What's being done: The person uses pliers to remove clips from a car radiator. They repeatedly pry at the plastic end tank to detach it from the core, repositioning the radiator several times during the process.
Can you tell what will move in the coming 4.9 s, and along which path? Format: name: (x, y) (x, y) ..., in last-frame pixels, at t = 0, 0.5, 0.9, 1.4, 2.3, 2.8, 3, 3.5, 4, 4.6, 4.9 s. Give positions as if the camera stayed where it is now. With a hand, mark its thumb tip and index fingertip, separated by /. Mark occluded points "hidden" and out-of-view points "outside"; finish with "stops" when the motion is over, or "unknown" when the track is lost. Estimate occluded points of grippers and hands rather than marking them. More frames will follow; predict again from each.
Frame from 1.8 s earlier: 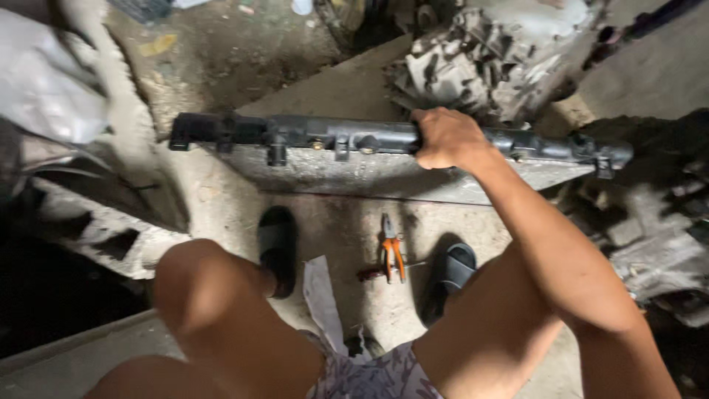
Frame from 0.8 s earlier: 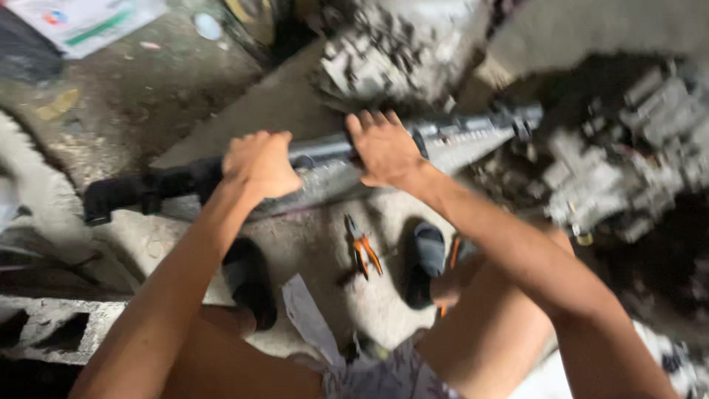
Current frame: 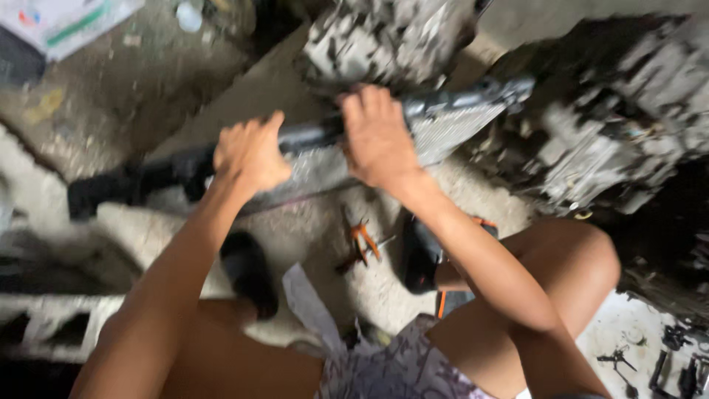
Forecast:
car radiator with black plastic end tank: (316, 155) (323, 140) (311, 148) (312, 148) (314, 153) (314, 150) (315, 149) (314, 153) (322, 152) (329, 146) (329, 151)
orange-handled pliers: (359, 233) (359, 233) (349, 232) (374, 221) (376, 117) (388, 100) (382, 104) (375, 117) (366, 118) (364, 104) (356, 107)
left hand: (275, 164)/(276, 118) (280, 154)/(278, 117) (289, 150)/(283, 110) (295, 157)/(301, 100) (296, 160)/(296, 117) (298, 160)/(297, 113) (299, 160)/(296, 112) (302, 165)/(295, 116) (308, 166)/(298, 115) (306, 151)/(306, 106) (311, 157)/(304, 125)
right hand: (344, 153)/(345, 107) (343, 252)/(349, 227) (332, 254)/(341, 213) (367, 258)/(379, 247) (359, 154)/(385, 156) (361, 149)/(387, 150) (361, 150)/(387, 149) (358, 154)/(384, 157) (359, 159)/(379, 166) (360, 152)/(378, 156) (357, 156)/(375, 158)

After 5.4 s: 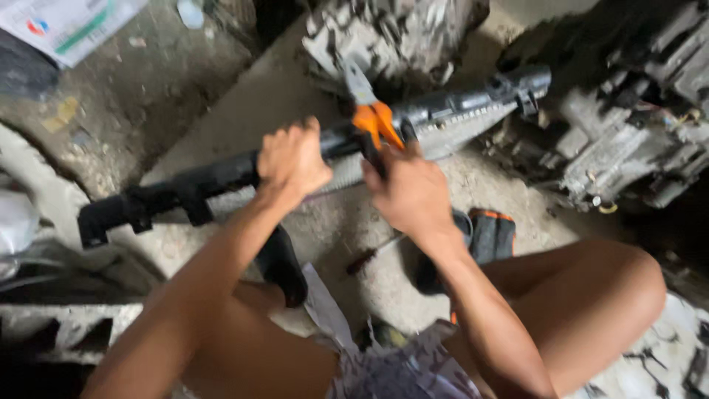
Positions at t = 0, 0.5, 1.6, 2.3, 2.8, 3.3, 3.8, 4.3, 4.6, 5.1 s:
car radiator with black plastic end tank: (332, 161) (324, 157) (314, 162) stops
orange-handled pliers: (373, 117) (488, 176) (428, 179) (424, 178) (421, 178) (427, 178) (420, 182) stops
right hand: (368, 168)/(381, 155) (469, 231)/(466, 202) (429, 215)/(419, 191) (425, 210)/(420, 191) (419, 213)/(414, 195) (429, 214)/(431, 188) (425, 215)/(420, 197) (421, 208)/(422, 191) (416, 212)/(412, 197) (418, 224)/(412, 212)

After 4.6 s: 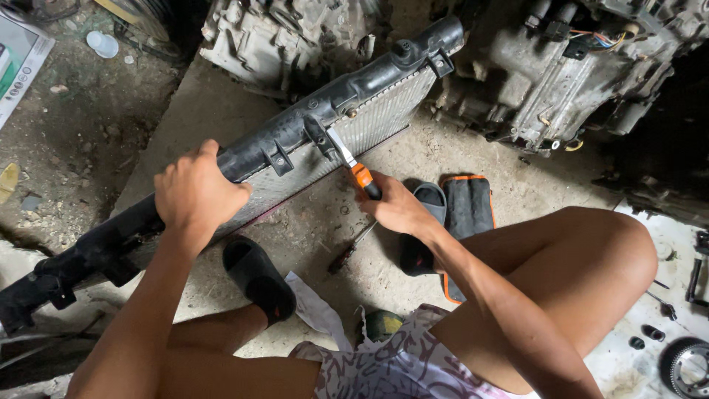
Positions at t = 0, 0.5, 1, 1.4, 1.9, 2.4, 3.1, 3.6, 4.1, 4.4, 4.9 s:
car radiator with black plastic end tank: (239, 180) (238, 178) (236, 178) (244, 177) (252, 171) (244, 184) (241, 181) (244, 179) (236, 183) stops
orange-handled pliers: (360, 174) (358, 173) (354, 172) (357, 173) (370, 171) (378, 169) (372, 167) (376, 160) (382, 169) (422, 192) (354, 89)
left hand: (240, 187)/(214, 156) (237, 186)/(212, 154) (234, 185)/(211, 157) (236, 188)/(213, 154) (254, 184)/(244, 136) (273, 163)/(266, 117) (277, 160)/(272, 96) (282, 151)/(271, 109) (283, 155)/(277, 114) (290, 149)/(280, 111) (289, 154)/(274, 110)
right hand: (363, 205)/(358, 189) (370, 215)/(364, 203) (367, 209)/(359, 193) (367, 211)/(364, 200) (378, 215)/(374, 194) (395, 216)/(384, 211) (390, 218)/(375, 207) (386, 202)/(375, 196) (403, 220)/(397, 213) (455, 227)/(439, 212) (398, 118)/(380, 89)

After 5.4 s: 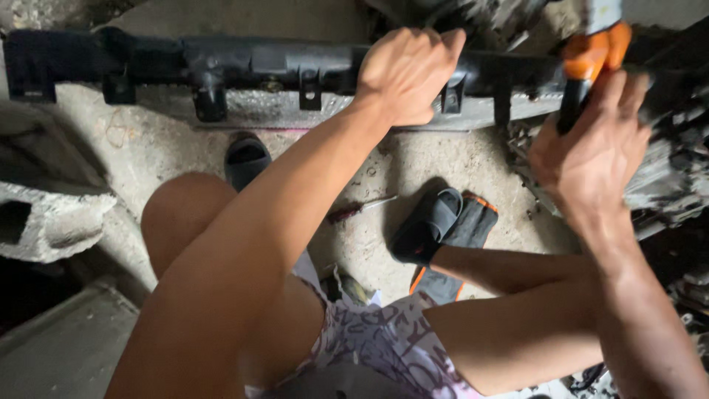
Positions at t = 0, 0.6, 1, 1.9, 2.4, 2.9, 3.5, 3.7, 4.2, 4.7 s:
orange-handled pliers: (596, 51) (582, 35) (530, 61) (558, 48) (539, 76) (467, 165) (470, 152) (468, 151) (475, 155) (481, 157)
left hand: (414, 91)/(440, 43) (412, 91)/(442, 37) (418, 89)/(446, 41) (413, 94)/(452, 36) (414, 88)/(449, 39) (414, 85)/(446, 44) (416, 85)/(456, 37) (417, 83)/(464, 27) (421, 77)/(473, 22) (425, 82)/(471, 27)
right hand: (557, 129)/(574, 94) (547, 123)/(575, 64) (534, 126)/(557, 78) (538, 127)/(567, 80) (549, 143)/(564, 105) (446, 211)/(453, 199) (450, 197)/(451, 163) (447, 199)/(452, 152) (454, 200)/(448, 170) (464, 209)/(468, 161)

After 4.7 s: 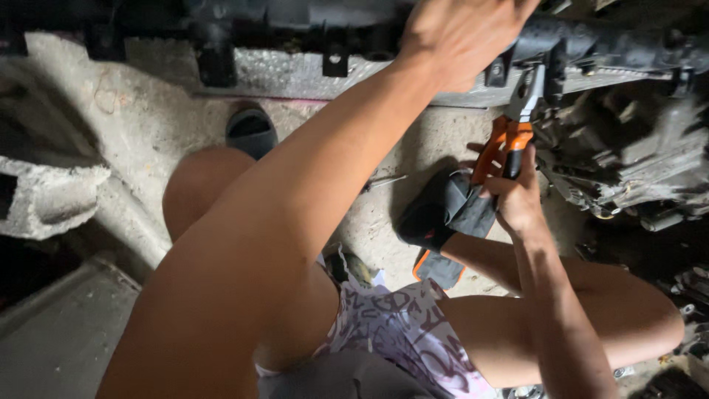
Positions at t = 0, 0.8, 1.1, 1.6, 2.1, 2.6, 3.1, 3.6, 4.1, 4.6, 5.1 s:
orange-handled pliers: (512, 132) (494, 129) (495, 127) (490, 129) (510, 138) (484, 130) (481, 128) (475, 125) (493, 137) (477, 139) (470, 131)
right hand: (487, 188)/(495, 136) (467, 186)/(466, 162) (469, 176)/(479, 123) (462, 168)/(460, 139) (491, 192)/(486, 152) (457, 183)/(457, 157) (453, 173)/(452, 146) (448, 162)/(450, 121) (468, 185)/(463, 167) (453, 182)/(457, 171) (445, 178)/(445, 142)

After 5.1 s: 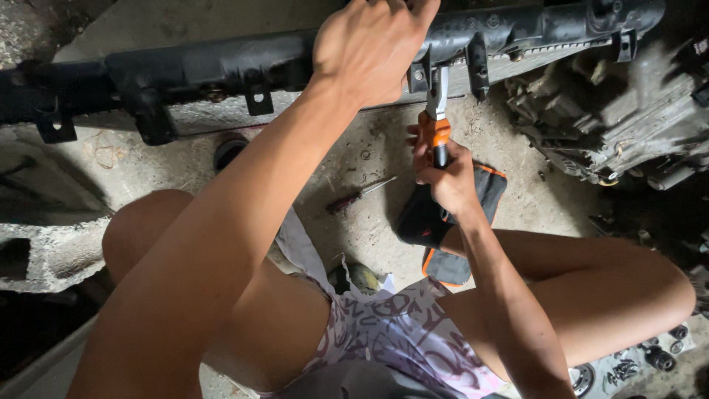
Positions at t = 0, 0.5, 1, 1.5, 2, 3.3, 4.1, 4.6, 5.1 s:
car radiator with black plastic end tank: (299, 76) (298, 76) (298, 75) (304, 73) (295, 74) (296, 82) (310, 77) (339, 64) (372, 69)
orange-handled pliers: (434, 129) (431, 125) (430, 128) (451, 129) (422, 133) (416, 133) (413, 187) (408, 186) (407, 181)
left hand: (383, 63)/outside (378, 52)/outside (381, 63)/outside (386, 67)/outside (374, 62)/outside (370, 66)/(397, 1) (381, 73)/outside (368, 81)/(384, 10) (378, 96)/outside
right hand: (420, 177)/(413, 143) (414, 163)/(411, 114) (411, 157)/(410, 138) (446, 173)/(450, 136) (406, 173)/(408, 151) (402, 165)/(403, 150) (430, 205)/(425, 186) (427, 211)/(417, 208) (432, 198)/(430, 197)

